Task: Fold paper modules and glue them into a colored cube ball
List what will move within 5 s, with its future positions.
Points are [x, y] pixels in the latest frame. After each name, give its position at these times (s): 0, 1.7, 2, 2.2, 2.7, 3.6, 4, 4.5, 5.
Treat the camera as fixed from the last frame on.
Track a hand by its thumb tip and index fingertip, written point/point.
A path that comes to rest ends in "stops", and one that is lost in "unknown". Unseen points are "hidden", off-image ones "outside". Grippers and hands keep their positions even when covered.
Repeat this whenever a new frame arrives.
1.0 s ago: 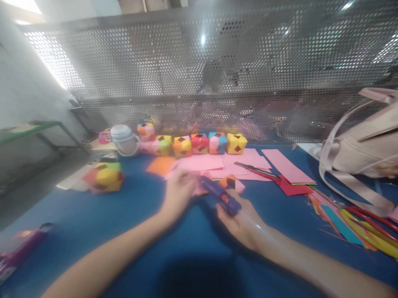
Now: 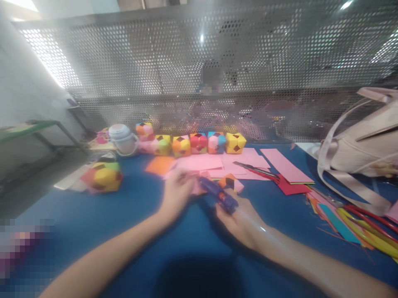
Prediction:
dark blue hot glue gun: [220, 195] [219, 197] [204, 211] [205, 210] [209, 212] stops
pink folded paper module: [197, 185] [183, 176] [175, 172] [180, 174] [186, 178] [202, 187] [201, 189] [202, 190] [200, 184]
left hand: [193, 181]/[195, 179] [182, 172]/[181, 171] [178, 162]/[175, 162] [183, 165]/[181, 164] [191, 172]/[188, 169] [201, 177]/[200, 178] [202, 179]/[202, 180] [201, 180]/[203, 180] [197, 175]/[199, 177]
right hand: [220, 204]/[220, 206] [217, 208]/[216, 207] [206, 218]/[207, 218] [204, 221]/[205, 216] [232, 227]/[219, 217] [207, 180]/[204, 179] [206, 179]/[205, 184] [205, 178]/[205, 177] [205, 172]/[204, 175]

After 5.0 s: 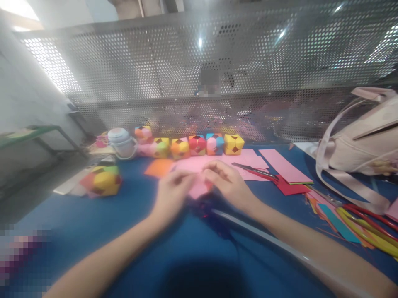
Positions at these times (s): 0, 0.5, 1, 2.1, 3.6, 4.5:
dark blue hot glue gun: [209, 213] [209, 213] [209, 213] [208, 214] [220, 198] [220, 197]
pink folded paper module: [198, 186] [199, 186] [200, 188] [184, 173] [194, 190] [194, 189]
left hand: [195, 177]/[197, 179] [198, 179]/[196, 182] [200, 178]/[202, 180] [185, 165]/[185, 165] [193, 181]/[191, 185] [192, 183]/[191, 186]
right hand: [203, 174]/[202, 177] [201, 181]/[198, 180] [202, 178]/[201, 184] [229, 225]/[210, 213] [215, 205]/[216, 205] [215, 206]/[218, 208]

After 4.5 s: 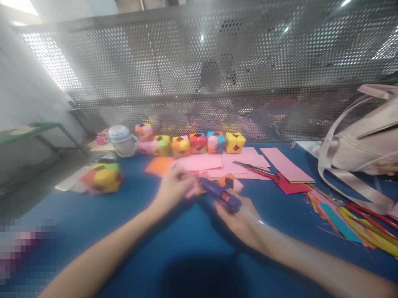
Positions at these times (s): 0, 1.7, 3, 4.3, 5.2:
dark blue hot glue gun: [221, 195] [202, 208] [207, 210] stops
pink folded paper module: [194, 187] [184, 175] [199, 186] [201, 187] [203, 188]
left hand: [193, 180]/[191, 184] [186, 165]/[184, 165] [196, 179]/[198, 181] [200, 179]/[198, 184] [198, 178]/[198, 184]
right hand: [215, 204]/[218, 206] [214, 215]/[205, 208] [204, 180]/[200, 181] [204, 171]/[208, 185] [202, 176]/[201, 182]

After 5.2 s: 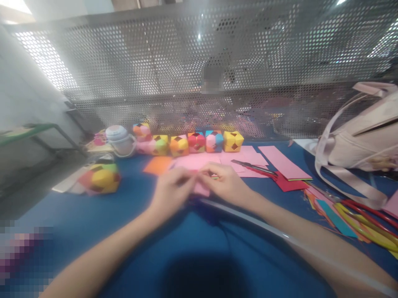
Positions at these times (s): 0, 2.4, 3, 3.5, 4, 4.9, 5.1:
dark blue hot glue gun: [205, 209] [205, 209] [153, 186] [137, 187] [122, 189] stops
pink folded paper module: [201, 187] [254, 198] [254, 205] [254, 206] [253, 205] [250, 202] [242, 188]
left hand: [196, 177]/[196, 183] [169, 236]/[172, 234] [150, 196]/[148, 193] unknown
right hand: [200, 175]/[199, 181] [254, 192]/[252, 197] [253, 198]/[251, 202] [253, 198]/[251, 202] [253, 197]/[251, 201] [251, 196]/[244, 196] [243, 183]/[238, 183]

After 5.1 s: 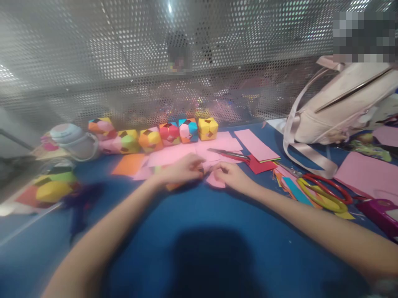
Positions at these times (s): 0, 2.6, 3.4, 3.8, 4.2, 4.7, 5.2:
pink folded paper module: [216, 180] [225, 184] [226, 188] [224, 181] stops
partly built orange, pink and yellow paper ball: [205, 169] [207, 178] [207, 179] [207, 178] [208, 179] [208, 178] [210, 175]
left hand: [202, 177]/[208, 167] [205, 171]/[205, 163] [205, 172]/[205, 164] [202, 171]/[200, 161] [205, 173]/[204, 163] [207, 173]/[208, 167] [212, 182]/[206, 162]
right hand: [216, 175]/[212, 176] [224, 195]/[220, 179] [232, 192]/[221, 185] [226, 187]/[221, 176] [222, 187]/[217, 176] [221, 185]/[216, 173] [223, 183]/[216, 164]

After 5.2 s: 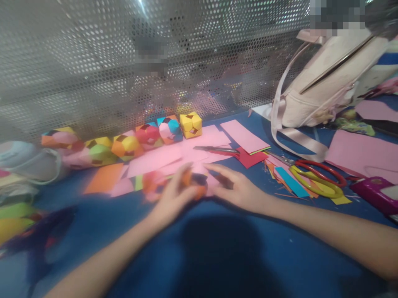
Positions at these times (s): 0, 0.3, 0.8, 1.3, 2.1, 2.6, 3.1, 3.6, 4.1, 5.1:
left hand: [199, 190]/[192, 165] [204, 193]/[196, 168] [199, 197]/[195, 168] [201, 197]/[198, 169] [202, 199]/[200, 170] [203, 198]/[200, 171] [198, 196]/[196, 169] [199, 197]/[195, 167] [201, 191]/[194, 167] [199, 190]/[194, 170]
right hand: [212, 188]/[202, 167] [213, 184]/[204, 167] [212, 183]/[206, 169] [211, 184]/[206, 169] [211, 188]/[207, 171] [210, 191]/[206, 173] [212, 190]/[205, 174] [211, 190]/[204, 175] [211, 185]/[207, 171] [218, 187]/[205, 181]

